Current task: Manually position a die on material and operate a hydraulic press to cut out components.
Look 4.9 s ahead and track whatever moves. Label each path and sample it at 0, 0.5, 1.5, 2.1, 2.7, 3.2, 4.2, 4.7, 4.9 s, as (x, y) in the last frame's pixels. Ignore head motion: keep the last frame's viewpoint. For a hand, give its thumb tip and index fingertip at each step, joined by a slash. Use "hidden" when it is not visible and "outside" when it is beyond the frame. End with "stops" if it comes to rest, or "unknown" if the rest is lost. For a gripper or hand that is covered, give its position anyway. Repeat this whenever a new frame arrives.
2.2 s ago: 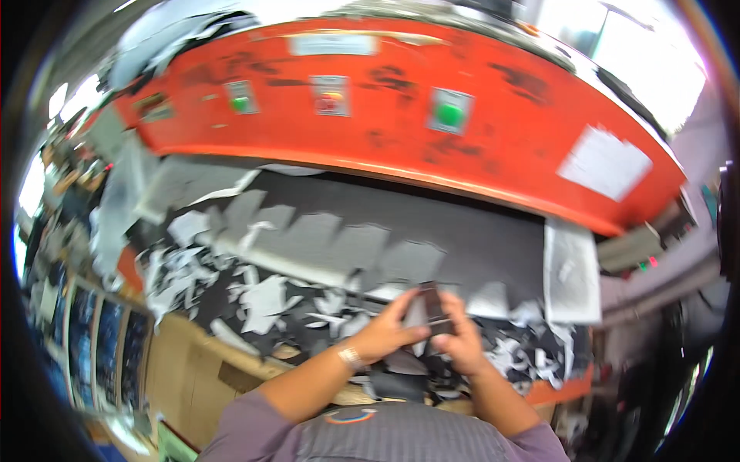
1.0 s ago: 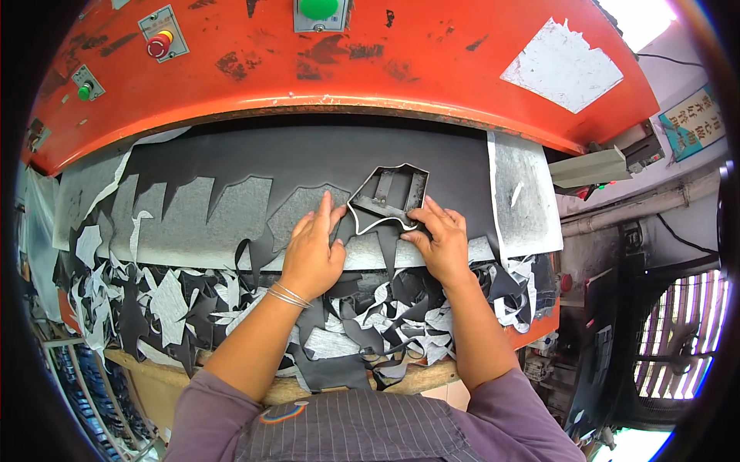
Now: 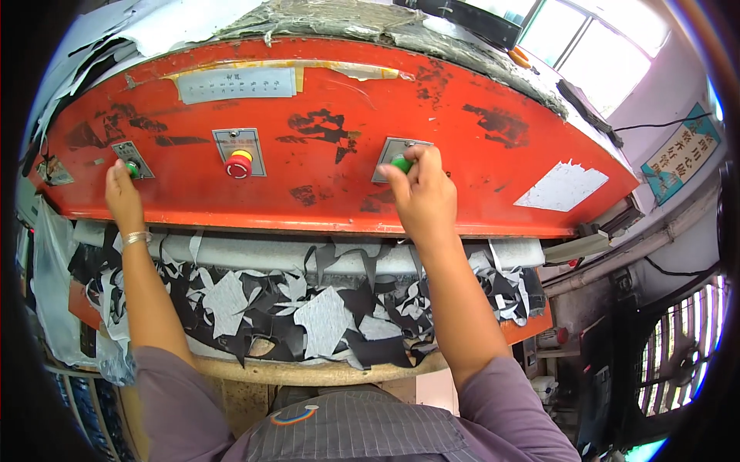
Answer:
metal cutting die: hidden hidden (423, 250) (461, 253) (464, 258) (465, 255) (476, 267) (484, 275) (484, 275)
sliding press table with cutting board: (306, 289) (321, 295) (378, 296) (378, 296) (378, 296) (378, 296) (378, 296) (353, 292) (357, 308)
black cut leather piece: hidden hidden hidden (393, 328) (410, 277) stops
left hand: (115, 168)/(124, 171) (353, 373)/(346, 365) (399, 241)/(400, 244) (382, 317)/(369, 311) (437, 299)/(430, 263) (436, 299)/(429, 263) (227, 285)/(226, 277) (359, 363)/(348, 353) (365, 376)/(352, 367)
right hand: (388, 181)/(414, 161) (377, 379)/(381, 358) (414, 274)/(417, 246) (444, 280)/(453, 250) (463, 283)/(472, 262) (464, 282)/(478, 255) (371, 322)/(387, 299) (397, 366)/(401, 348) (411, 366)/(413, 350)

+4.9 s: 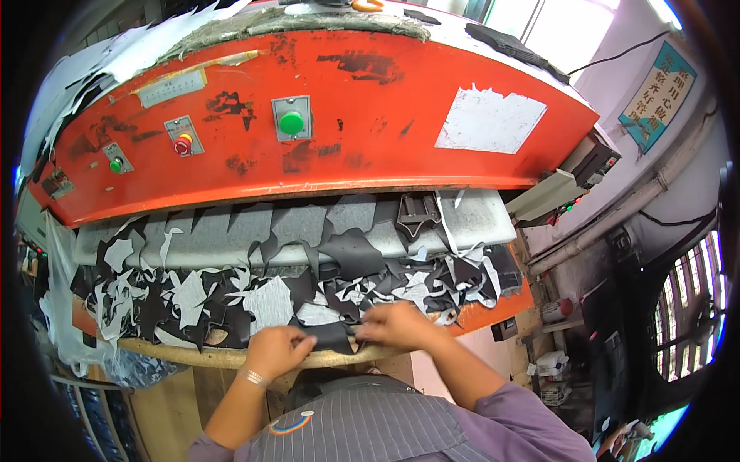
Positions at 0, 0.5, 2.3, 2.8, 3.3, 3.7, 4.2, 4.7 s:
metal cutting die: (417, 214) (425, 256) hidden hidden hidden hidden hidden hidden
sliding press table with cutting board: (301, 266) (224, 292) stops
black and grey cut leather pieces: (118, 254) (118, 254) (118, 254) (141, 262) (92, 277) (141, 276) (93, 296) (230, 362)
black cut leather piece: (353, 251) (361, 304) hidden (266, 336) (232, 342) (282, 291) (375, 283) hidden
left hand: (315, 340)/(304, 331) (353, 314)/(340, 296) (180, 342)/(161, 328) (114, 274)/(111, 277) (75, 292)/(75, 279) (133, 298)/(119, 291) (95, 313)/(88, 310) (203, 382)/(194, 367)
right hand: (363, 328)/(367, 312) (427, 244)/(438, 229) (538, 281)/(553, 277) (267, 334)/(265, 317) (222, 338)/(214, 327) (281, 297)/(285, 283) (386, 300)/(395, 282) (239, 358)/(225, 347)

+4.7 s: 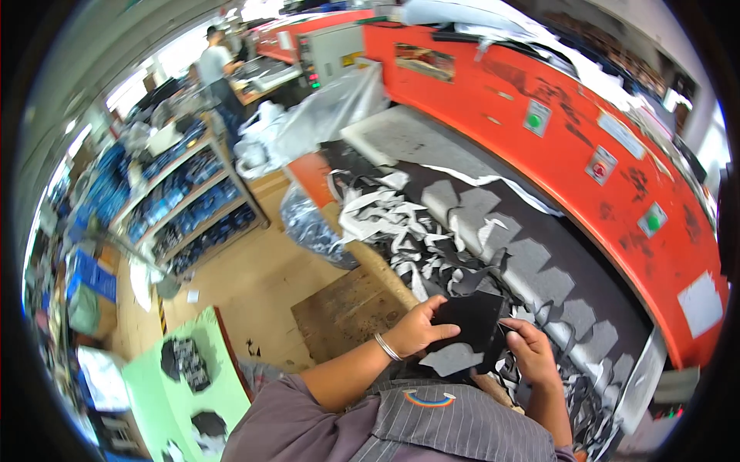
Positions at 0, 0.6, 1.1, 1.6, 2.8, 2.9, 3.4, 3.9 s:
metal cutting die: hidden hidden hidden hidden (578, 401) (574, 405) (566, 409) (570, 299)
large black leather sheet: (538, 243) (538, 243) (538, 243) (534, 224) (585, 287) (586, 293) (584, 266) (570, 247)
black and grey cut leather pieces: (465, 333) (191, 431) (219, 429) hidden hidden hidden hidden hidden
left hand: (454, 329)/(454, 311) (185, 425)/(194, 435) (335, 243)/(331, 241) (451, 204)/(442, 192) (446, 161)/(440, 154) (449, 157)/(440, 149) (462, 184)/(455, 181) (490, 192)/(497, 188)
right hand: (509, 338)/(504, 321) (579, 269)/(584, 255) (625, 361)/(629, 363) (614, 389)/(625, 381) (587, 404)/(593, 397) (570, 406)/(579, 400) (572, 406)/(567, 399) (581, 296)/(584, 298)

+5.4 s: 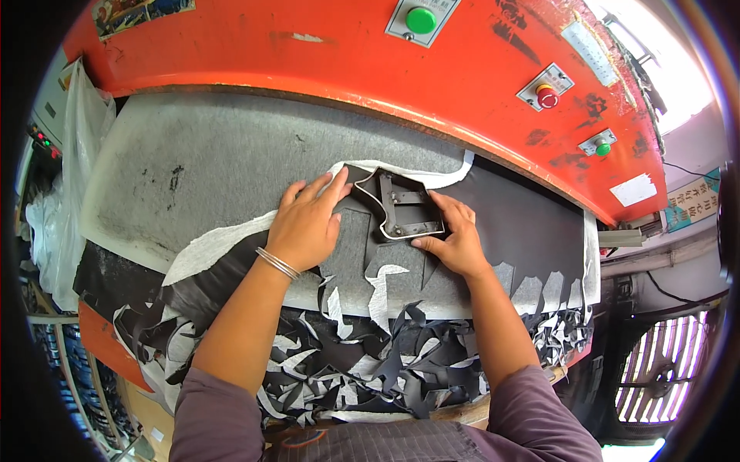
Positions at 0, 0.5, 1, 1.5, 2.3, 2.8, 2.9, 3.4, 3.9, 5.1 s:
metal cutting die: (400, 206) (397, 203) (384, 199) hidden hidden (379, 256) (365, 268) (386, 380) (400, 409) (463, 275)
sliding press table with cutting board: (341, 295) (341, 295) (350, 295) (433, 310) (391, 336) (404, 368) stops
left hand: (333, 217)/(341, 171) (330, 215)/(337, 166) (325, 212)/(328, 166) (393, 149)/(387, 147) (402, 439)/(387, 439) (349, 315)/(344, 282) (328, 290)/(319, 254) (372, 386)/(381, 323) (400, 427)/(388, 353) (340, 368)/(310, 335)
right hand: (415, 245)/(432, 194) (410, 243)/(428, 192) (405, 235)/(419, 185) (615, 171)/(614, 165) (443, 448)/(445, 426) (406, 322)/(394, 252) (392, 314)/(376, 246) (394, 425)/(394, 359) (407, 440)/(401, 377) (442, 275)/(465, 258)

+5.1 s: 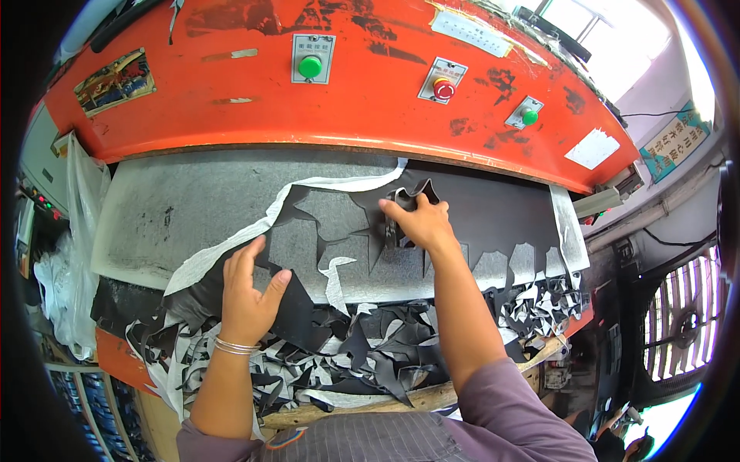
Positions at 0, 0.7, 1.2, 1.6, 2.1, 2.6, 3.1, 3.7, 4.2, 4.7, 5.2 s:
metal cutting die: (408, 213) (391, 208) (395, 210) (391, 211) (393, 210) (390, 210) (391, 209) (391, 207) (391, 205) (398, 225) (398, 225)
sliding press table with cutting board: (347, 295) (347, 295) (347, 295) (347, 295) (347, 295) (347, 295) (347, 295) (347, 295) (369, 288) (406, 313) (373, 307)
black cut leather piece: (294, 310) (273, 298) stops
left hand: (290, 273)/(271, 250) (363, 241)/(357, 216) (352, 225)/(350, 198) (347, 226)/(346, 200) (349, 228)/(348, 200) (347, 229)/(346, 200) (346, 228)/(346, 199) (347, 226)/(346, 199) (342, 226)/(338, 196) (318, 147)/(304, 165) (376, 408)/(365, 397)
right hand: (383, 208)/(413, 201) (411, 242)/(391, 200) (413, 242)/(424, 206) (411, 243)/(422, 207) (414, 242)/(425, 204) (414, 240)/(424, 204) (413, 238)/(422, 200) (415, 235)/(422, 199) (409, 234)/(417, 196) (591, 156)/(607, 155) (394, 410)/(387, 385)

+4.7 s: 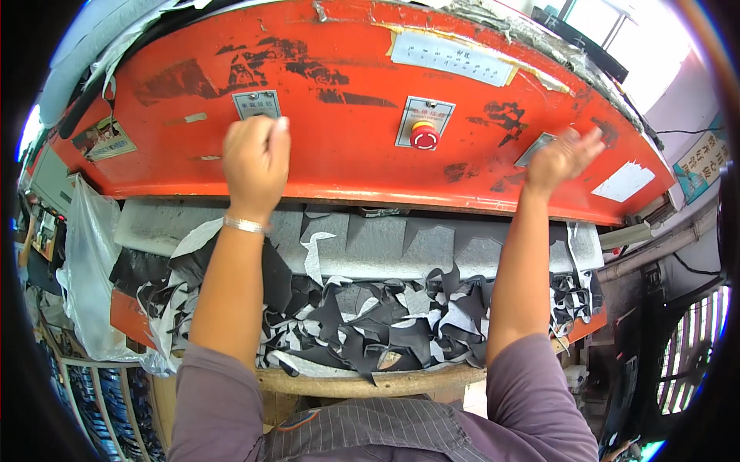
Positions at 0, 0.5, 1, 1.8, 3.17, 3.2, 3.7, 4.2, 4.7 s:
metal cutting die: (382, 213) (382, 213) (382, 213) (367, 303) (424, 215) (421, 217) (426, 217) stops
sliding press table with cutting board: (358, 277) (354, 287) (343, 281) (372, 295) stops
left hand: (285, 127)/(276, 141) (342, 387)/(334, 374) (336, 382)/(329, 375) (358, 316)/(376, 285) (389, 264)/(377, 252) (395, 263)/(384, 252) (401, 242)/(401, 226) stops
right hand: (573, 134)/(597, 137) (364, 395)/(357, 366) (374, 360)/(370, 331) (357, 343)/(371, 286) (403, 207)/(433, 198) (403, 208)/(432, 199) (425, 249)/(441, 220) (429, 248)/(441, 221) (431, 249)/(442, 221)

